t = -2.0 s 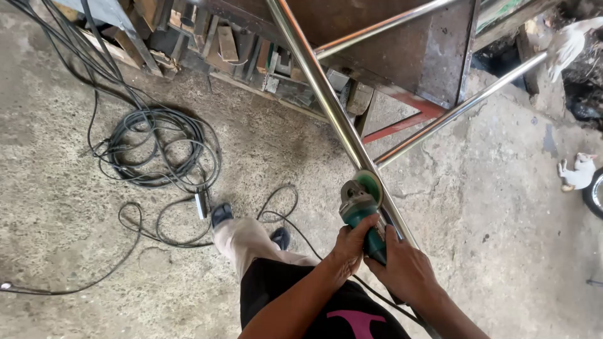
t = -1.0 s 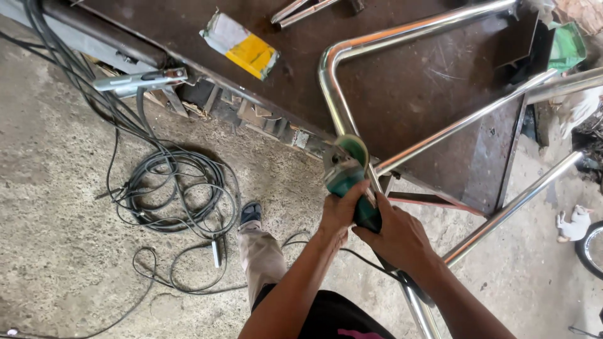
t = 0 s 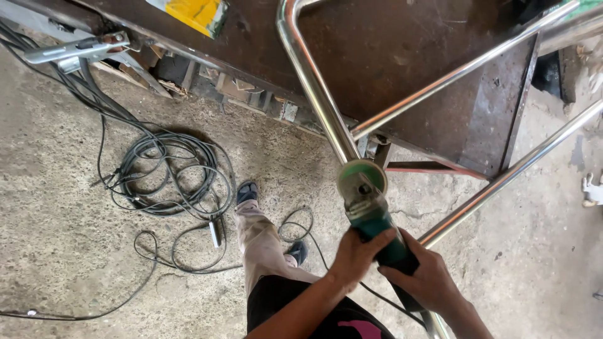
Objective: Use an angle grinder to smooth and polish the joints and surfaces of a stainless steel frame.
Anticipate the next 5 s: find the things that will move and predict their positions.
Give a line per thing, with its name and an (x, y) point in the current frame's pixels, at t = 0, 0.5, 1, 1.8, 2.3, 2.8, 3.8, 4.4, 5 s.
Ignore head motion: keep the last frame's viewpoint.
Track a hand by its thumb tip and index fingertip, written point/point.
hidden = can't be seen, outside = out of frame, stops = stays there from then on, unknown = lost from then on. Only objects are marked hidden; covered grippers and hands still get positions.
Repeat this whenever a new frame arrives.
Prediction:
dark green angle grinder with green polishing disc: (375, 224) (352, 195) (379, 234) (394, 304) (415, 310) (368, 199) (336, 127) (327, 139) (319, 109)
polishing compound bar in yellow and white wrapper: (187, 8) (187, 8) (187, 8) (187, 8) (187, 8) (187, 8) (187, 8) (187, 8) (245, 32)
left hand: (391, 234)/(386, 227) (354, 202)/(361, 197) (385, 244)/(387, 237) (415, 325)/(404, 307) (432, 328)/(413, 313) (375, 202)/(362, 203) (339, 119)/(326, 137) (199, 110)/(205, 61) (245, 89)/(259, 54)
right hand: (385, 273)/(397, 231) (359, 239)/(370, 194) (389, 282)/(398, 242) outside/(394, 320) outside/(405, 331) (358, 240)/(366, 225) (328, 167)/(338, 163) (328, 170)/(330, 166) (314, 140)/(316, 139)

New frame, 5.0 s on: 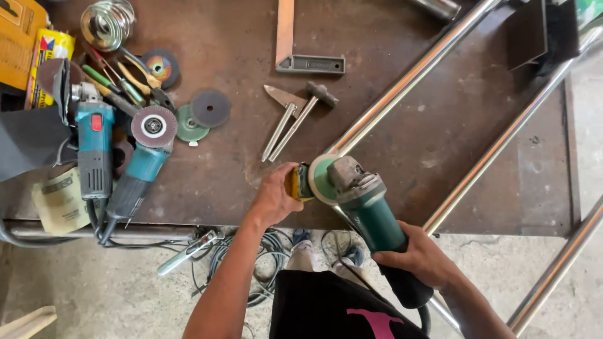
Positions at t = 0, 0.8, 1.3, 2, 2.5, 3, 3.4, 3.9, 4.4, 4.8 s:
dark green angle grinder with green polishing disc: (372, 217) (386, 228) (384, 221) (385, 226) (374, 245) (384, 247) (385, 241) (388, 235) (380, 249) (377, 255)
polishing compound bar in yellow and white wrapper: (296, 182) (243, 207) stops
left hand: (300, 205)/(302, 169) (271, 212)/(267, 201) (383, 222)/(383, 242) (384, 231)/(385, 249) (369, 254)/(386, 258) (383, 254)/(389, 268) (386, 250)/(389, 267) (390, 240)/(387, 269) (379, 254)/(395, 261) (369, 258)/(391, 266)
right hand: (379, 258)/(375, 240) (394, 264)/(398, 254) (393, 253)/(393, 248) (394, 263)/(395, 253) (389, 292)/(400, 267) (402, 293)/(407, 274) (398, 286)/(406, 275) (400, 279)/(406, 272) (406, 298)/(414, 266) (387, 302)/(413, 271)

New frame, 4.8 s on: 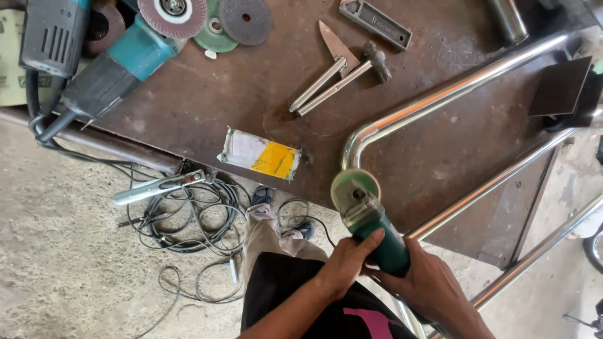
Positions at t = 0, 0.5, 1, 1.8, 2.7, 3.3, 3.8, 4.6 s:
dark green angle grinder with green polishing disc: (376, 234) (382, 226) (383, 236) (398, 247) (392, 237) (392, 185) (394, 187) (393, 180)
left hand: (378, 235)/(386, 247) (390, 229)/(381, 254) (389, 243)/(385, 263) (410, 253)/(402, 262) (401, 247)/(399, 250) (407, 196)/(404, 197) (400, 210)/(410, 189) (398, 200)/(409, 187)
right hand: (374, 278)/(400, 256) (381, 270)/(391, 252) (379, 284)/(399, 263) (400, 286)/(401, 273) (397, 278)/(405, 253) (400, 229)/(419, 193) (425, 222)/(426, 186) (423, 214)/(426, 176)

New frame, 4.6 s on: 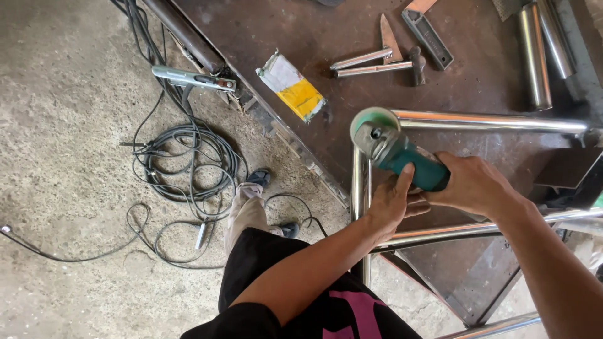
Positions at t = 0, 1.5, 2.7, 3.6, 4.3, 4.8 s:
dark green angle grinder with green polishing disc: (407, 160) (396, 139) (397, 150) (383, 153) (380, 157) (386, 155)
polishing compound bar in yellow and white wrapper: (291, 87) (291, 87) (291, 87) (356, 94) (319, 93) (283, 88)
left hand: (410, 167)/(419, 174) (312, 120)/(311, 109) (256, 131)/(272, 87) (319, 109)/(342, 83) (297, 107)/(319, 84) (384, 164)/(364, 172)
right hand: (424, 203)/(437, 171) (376, 168)/(391, 162) (376, 165)/(391, 169) (366, 171)/(366, 174) (360, 179)/(369, 177) (362, 183)/(382, 180)

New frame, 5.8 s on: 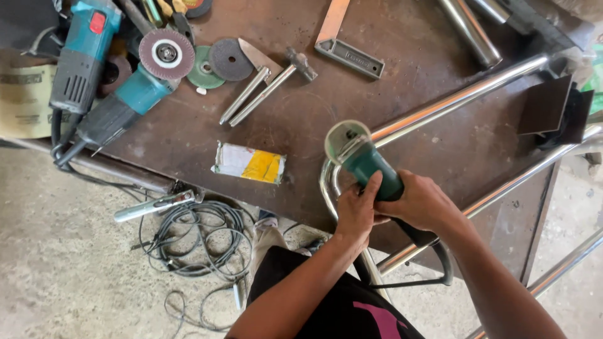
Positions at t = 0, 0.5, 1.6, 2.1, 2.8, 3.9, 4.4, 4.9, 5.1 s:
dark green angle grinder with green polishing disc: (370, 168) (374, 163) (381, 190) (372, 197) (376, 204) (376, 184) (371, 186) (384, 174) (376, 180)
left hand: (380, 173)/(374, 185) (378, 168)/(374, 180) (395, 203)/(379, 208) (393, 210)/(375, 211) (393, 208)/(377, 212) (395, 186)/(379, 195) (394, 188)/(376, 193) (402, 181)/(383, 186) (397, 186)/(378, 191)
right hand: (369, 210)/(392, 190) (373, 203)/(396, 185) (374, 231)/(392, 212) (369, 237)/(383, 209) (370, 244)/(387, 221) (369, 224)/(390, 208) (367, 225)/(388, 208) (371, 212)/(392, 202) (366, 220)/(385, 205)

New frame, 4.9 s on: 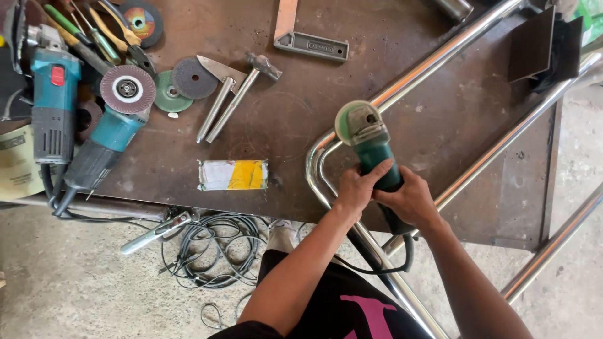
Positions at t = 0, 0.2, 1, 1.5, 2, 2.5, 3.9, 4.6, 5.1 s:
dark green angle grinder with green polishing disc: (375, 156) (367, 164) (362, 152) (353, 149) (357, 143) (352, 154) (403, 243) (412, 270) (401, 266)
left hand: (392, 161)/(376, 168) (387, 168)/(371, 174) (373, 156)/(368, 167) (357, 145)/(360, 162) (357, 137)/(366, 158) (355, 151)/(363, 170) (426, 266)/(417, 250) (442, 286)/(424, 275) (435, 279)/(411, 274)
right hand: (367, 197)/(388, 183) (363, 205)/(382, 187) (359, 193)/(381, 175) (356, 188)/(379, 164) (357, 180)/(386, 164) (352, 194)/(382, 180) (404, 281)/(416, 258) (406, 309)/(420, 282) (396, 304)/(406, 285)

